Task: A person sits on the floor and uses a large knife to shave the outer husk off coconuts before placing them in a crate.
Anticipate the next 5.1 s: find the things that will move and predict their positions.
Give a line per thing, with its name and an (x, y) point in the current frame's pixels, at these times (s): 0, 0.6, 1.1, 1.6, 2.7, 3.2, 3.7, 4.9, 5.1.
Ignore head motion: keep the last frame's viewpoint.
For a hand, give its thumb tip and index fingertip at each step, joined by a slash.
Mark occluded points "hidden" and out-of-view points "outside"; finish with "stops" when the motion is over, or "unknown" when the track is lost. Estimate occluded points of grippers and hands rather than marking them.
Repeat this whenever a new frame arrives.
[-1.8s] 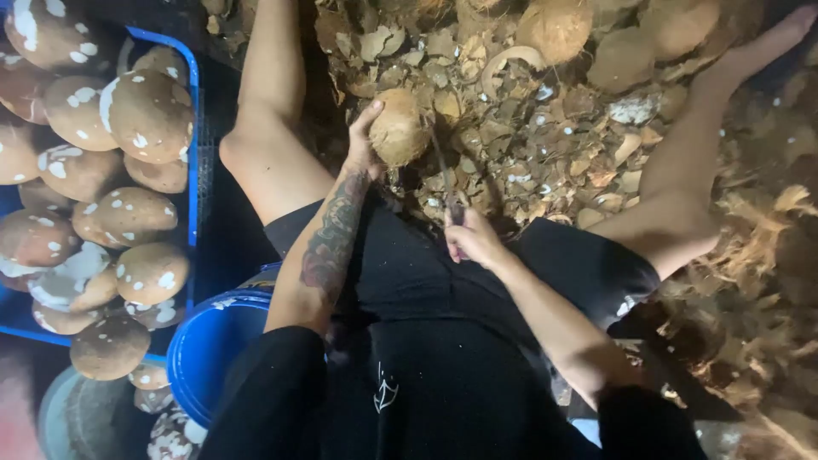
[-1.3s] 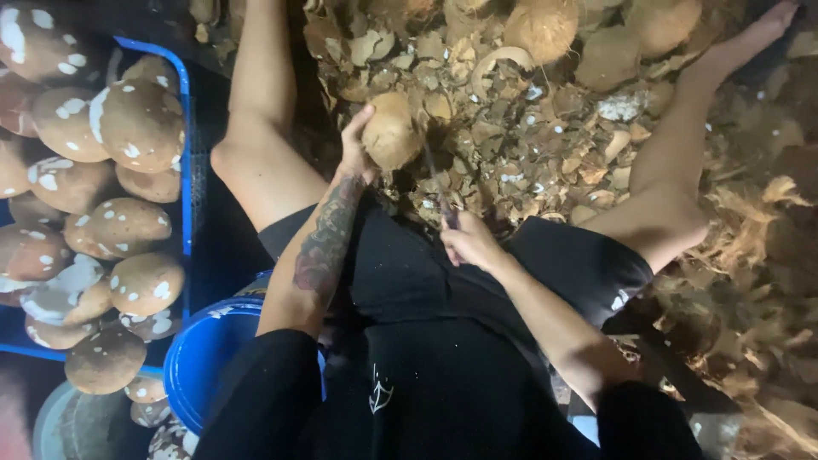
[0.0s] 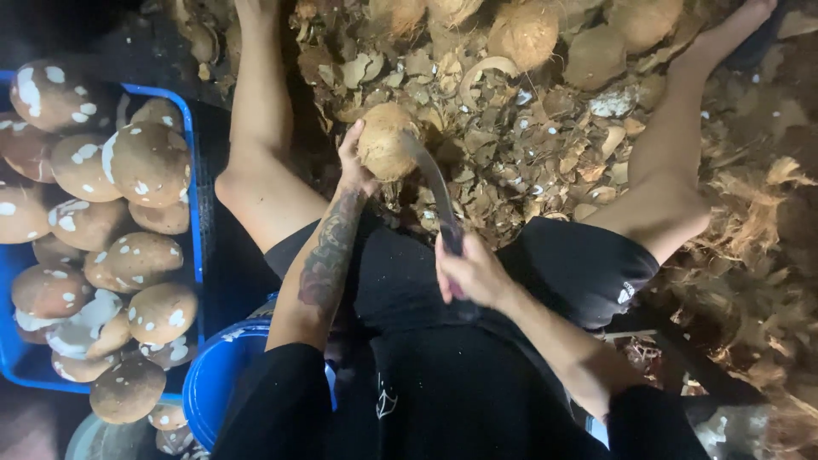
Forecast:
large curved knife: (440, 202) (443, 188) (425, 196) (423, 194) (469, 183) (457, 179) (434, 203) (437, 186) (452, 187)
left hand: (357, 117)/(380, 115) (362, 117)/(384, 115) (366, 117)/(387, 114) (367, 113)/(386, 116) (382, 119)/(400, 121) (350, 118)/(387, 114) (357, 116)/(381, 116) (348, 124)/(379, 114) (339, 124)/(376, 113)
right hand: (435, 255)/(441, 273) (443, 236)/(445, 239) (440, 248)/(449, 257) (433, 238)/(440, 236) (447, 254)/(453, 259) (454, 226)/(460, 229) (442, 243)/(447, 248) (447, 244)/(456, 264) (456, 242)/(459, 255)

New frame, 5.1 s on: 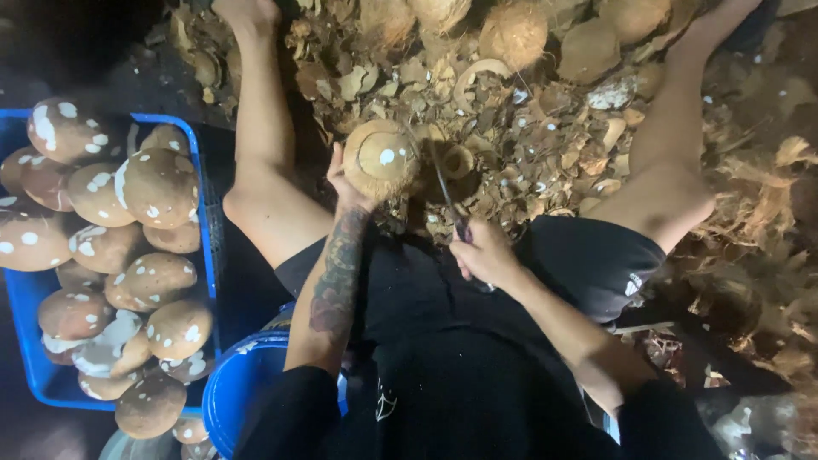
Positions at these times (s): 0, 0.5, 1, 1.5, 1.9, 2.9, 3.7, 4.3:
large curved knife: (447, 197) (440, 207) (420, 197) (567, 252) (465, 184) (425, 197) (458, 146) (443, 199)
left hand: (335, 144)/(372, 131) (350, 135)/(373, 125) (361, 137)/(382, 134) (368, 142)/(374, 128) (353, 137)/(369, 130) (354, 134)/(372, 131) (328, 137)/(361, 124) (337, 133)/(369, 131)
right hand: (455, 251)/(459, 263) (444, 245)/(455, 269) (451, 222)/(464, 239) (459, 241)/(464, 244) (457, 237)/(459, 248) (438, 235)/(448, 245) (422, 192)/(424, 203) (449, 257)/(459, 272)

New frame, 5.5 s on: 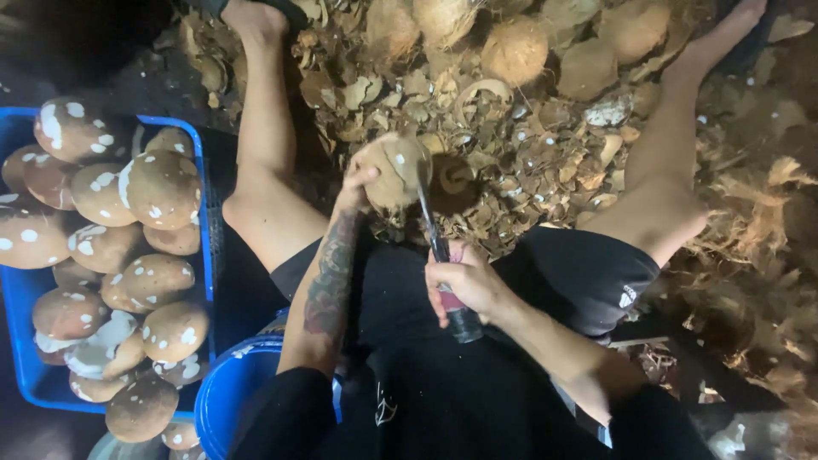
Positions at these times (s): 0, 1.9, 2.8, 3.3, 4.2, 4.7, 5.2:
coconut: (394, 172) (380, 171) (378, 162) (372, 162) (378, 156) (382, 163) (380, 166)
large curved knife: (436, 239) (426, 219) (430, 204) (422, 205) (447, 200) (417, 206) (540, 279)
left hand: (375, 158)/(387, 136) (342, 145)/(371, 139) (335, 148)/(360, 135) (330, 149)/(357, 136) (319, 157)/(362, 138) (362, 149)/(377, 139) (354, 145)/(372, 142)
right hand: (427, 275)/(436, 287) (437, 254)/(442, 244) (431, 253)/(436, 255) (428, 249)/(436, 247) (446, 241)/(454, 255) (429, 240)/(429, 229) (444, 251)/(452, 256)

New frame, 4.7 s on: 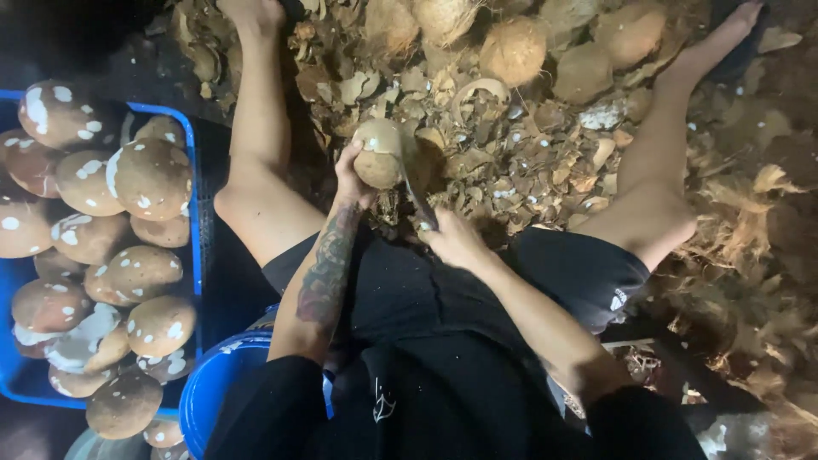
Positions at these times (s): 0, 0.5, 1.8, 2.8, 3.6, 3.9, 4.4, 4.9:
large curved knife: (418, 198) (543, 277) (432, 195) (508, 279) (501, 265) (441, 175) (437, 211) (419, 194)
left hand: (362, 138)/(378, 128) (354, 134)/(373, 131) (337, 136)/(368, 129) (346, 127)/(373, 126) (358, 131)/(375, 129) (350, 137)/(374, 131) (332, 130)/(356, 119) (351, 129)/(371, 125)
right hand: (429, 233)/(430, 222) (445, 245)/(454, 251) (432, 231)/(440, 242) (431, 245)/(446, 244) (418, 257)/(440, 228) (440, 226)/(445, 240) (432, 236)/(435, 227) (428, 216)/(434, 236)

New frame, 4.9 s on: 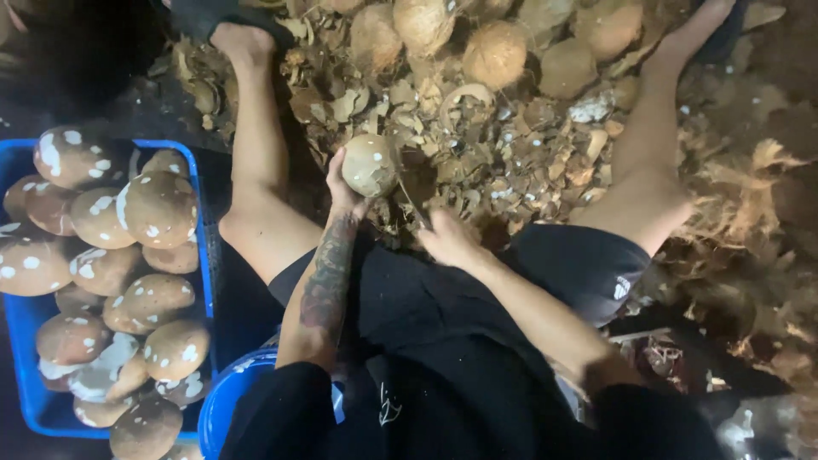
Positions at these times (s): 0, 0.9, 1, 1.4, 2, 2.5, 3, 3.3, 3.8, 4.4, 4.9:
coconut: (372, 165) (373, 161) (376, 158) (374, 157) (373, 160) (357, 157) (373, 166) (376, 170) (371, 166) (371, 160) (377, 168)
large curved knife: (413, 202) (552, 234) (457, 232) (464, 170) (441, 193) (430, 176) (443, 222) (491, 150) (428, 191) (441, 205) (503, 265)
left hand: (343, 145)/(363, 139) (358, 143)/(360, 134) (360, 143)/(358, 134) (350, 144)/(356, 131) (339, 147)/(362, 139) (307, 157)/(351, 138) (338, 158)/(359, 149) (342, 149)/(368, 148) (332, 152)/(360, 143) (333, 139)/(364, 134) (346, 148)/(367, 147)
right hand: (423, 222)/(431, 241) (436, 221)/(445, 231) (425, 230)/(434, 229) (436, 219)/(440, 229) (431, 232)/(433, 229) (434, 229)/(443, 240) (432, 241)/(442, 259) (446, 217)/(448, 223) (423, 243)/(423, 239) (435, 235)/(435, 237) (424, 244)/(431, 239)

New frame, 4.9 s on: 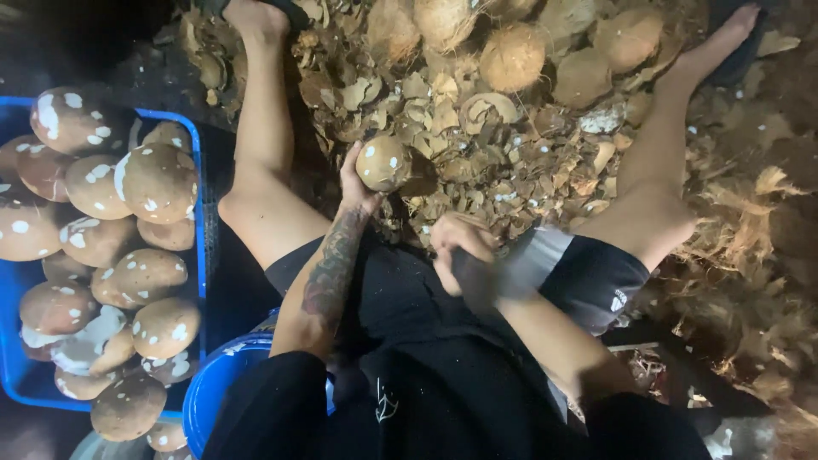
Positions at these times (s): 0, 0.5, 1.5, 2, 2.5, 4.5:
coconut: (383, 164) (385, 170) (371, 160) (374, 159) (379, 159) (73, 311)
large curved knife: (509, 272) (480, 179) (536, 211) (461, 157) (461, 186) hidden
left hand: (355, 141)/(376, 142) (361, 144)/(384, 147) (350, 142)/(365, 138) (343, 143)/(365, 138) (345, 128)/(386, 127) (73, 296)/(76, 311)
right hand: (430, 244)/(438, 240) (441, 226)/(446, 248) (440, 231)/(451, 239) (450, 216)/(460, 212) (454, 217)/(454, 219) (243, 301)/(175, 286)

